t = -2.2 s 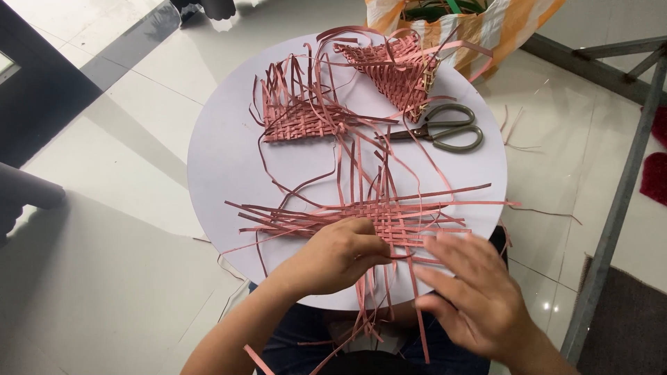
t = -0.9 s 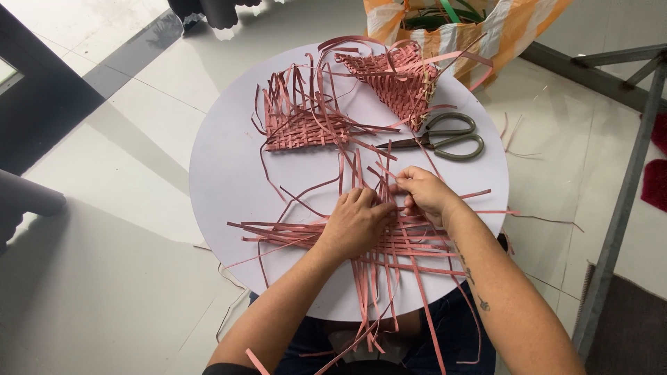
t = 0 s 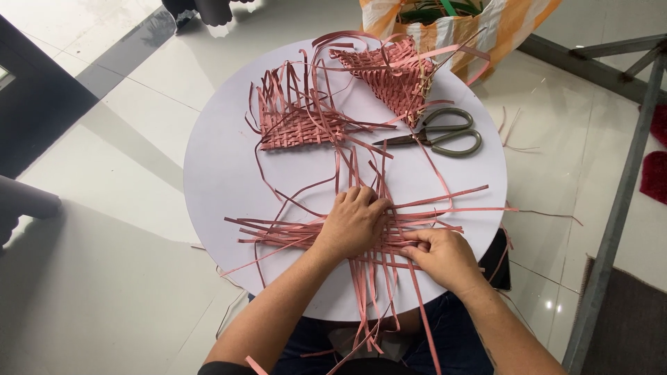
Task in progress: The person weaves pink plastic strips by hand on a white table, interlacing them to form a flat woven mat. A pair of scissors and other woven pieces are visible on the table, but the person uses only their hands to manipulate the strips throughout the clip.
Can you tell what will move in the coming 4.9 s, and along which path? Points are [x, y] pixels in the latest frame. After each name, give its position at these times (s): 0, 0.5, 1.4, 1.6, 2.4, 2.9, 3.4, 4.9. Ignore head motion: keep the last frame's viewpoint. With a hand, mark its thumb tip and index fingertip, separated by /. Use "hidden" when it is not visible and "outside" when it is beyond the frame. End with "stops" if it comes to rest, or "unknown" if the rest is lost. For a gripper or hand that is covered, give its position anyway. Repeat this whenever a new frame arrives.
loose pink plastic strip: [409, 244] [403, 244] [417, 187] [410, 188] [406, 188] [394, 191] stops
left hand: [384, 218]/[387, 206] [385, 217]/[386, 203] [387, 217]/[393, 203] [387, 219]/[392, 202] [387, 216]/[391, 205] [388, 217]/[391, 206] [388, 219]/[389, 202] [373, 200]/[373, 193]
right hand: [408, 253]/[404, 239] [401, 252]/[397, 236] [418, 187]/[412, 182] [409, 185]/[406, 185] [409, 189]/[403, 190] [391, 190]/[393, 192] [399, 191]/[398, 193] [398, 197]/[397, 198]

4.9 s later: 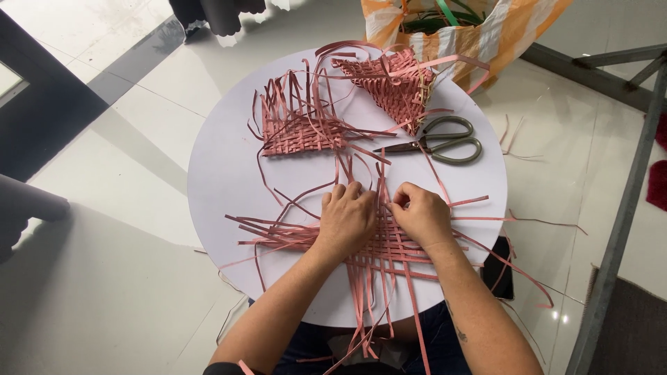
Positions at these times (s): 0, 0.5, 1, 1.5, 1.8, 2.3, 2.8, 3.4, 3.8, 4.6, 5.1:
left hand: [372, 208]/[372, 201] [378, 206]/[383, 195] [382, 193]/[384, 173] [381, 193]/[385, 176] [382, 190]/[387, 175] [379, 189]/[379, 182] [375, 200]/[378, 195] [370, 203]/[385, 185] [372, 206]/[385, 187] [372, 206]/[378, 182] [369, 201]/[371, 184]
right hand: [396, 205]/[395, 206] [398, 206]/[398, 205] [397, 206]/[398, 205] [397, 208]/[398, 206] [397, 209]/[398, 207] [397, 208]/[398, 207] [394, 208]/[398, 207] [396, 208]/[395, 205] [389, 201]/[391, 197] [395, 203]/[392, 203] [395, 190]/[397, 181]

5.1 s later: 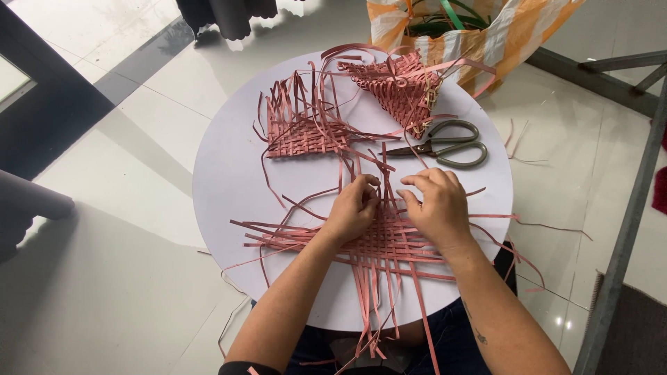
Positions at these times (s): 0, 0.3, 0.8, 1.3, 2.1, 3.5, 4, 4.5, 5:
loose pink plastic strip: [394, 200] [383, 201] [381, 202] [382, 200] [376, 204] [378, 205] [379, 205] [371, 204] [361, 207]
left hand: [374, 202]/[377, 185] [371, 199]/[373, 184] [372, 206]/[369, 201] [375, 202]/[368, 202] [361, 204]/[356, 208] [364, 220]/[368, 211] [365, 211]/[373, 204] [338, 207]/[348, 206] [339, 209]/[351, 207]
right hand: [401, 192]/[403, 182] [386, 208]/[387, 199] [393, 209]/[389, 202] [392, 209]/[386, 202] [381, 206]/[379, 201] [382, 206]/[387, 208] [377, 216]/[384, 207] [373, 218]/[385, 202] [366, 211]/[364, 208]

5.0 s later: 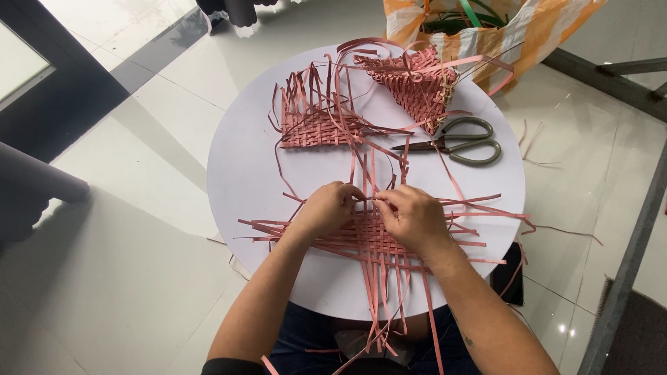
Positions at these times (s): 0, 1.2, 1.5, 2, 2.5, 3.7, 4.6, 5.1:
loose pink plastic strip: [372, 198] [372, 194] [370, 200] [372, 201] [370, 205] [394, 194] [409, 196] [406, 197]
left hand: [351, 200]/[362, 198] [359, 200]/[363, 199] [357, 197]/[361, 190] [355, 202]/[355, 203] [320, 213]/[320, 219] [373, 229]/[371, 206] [393, 222]/[378, 197] [387, 220]/[379, 199]
right hand: [378, 202]/[376, 199] [379, 195]/[377, 200] [374, 196]/[372, 199] [379, 197]/[374, 194] [400, 191]/[399, 186] [412, 192]/[407, 188] [419, 196]/[416, 199] [415, 194]/[415, 199]

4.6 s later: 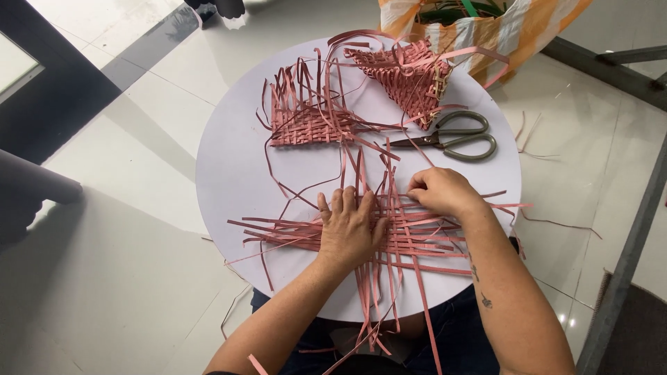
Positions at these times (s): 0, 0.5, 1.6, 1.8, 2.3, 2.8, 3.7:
loose pink plastic strip: [401, 195] [399, 196] [391, 200] [390, 201] [388, 203] stops
left hand: [385, 222]/[370, 197] [379, 221]/[370, 198] [380, 221]/[371, 207] [377, 222]/[370, 208] [376, 222]/[369, 213] [370, 219]/[368, 214] [374, 222]/[375, 218]
right hand: [412, 195]/[409, 198] [408, 193]/[408, 198] [402, 214]/[397, 197] [403, 215]/[397, 201] [402, 215]/[399, 205] [397, 206]/[396, 201] [394, 210]/[396, 209]

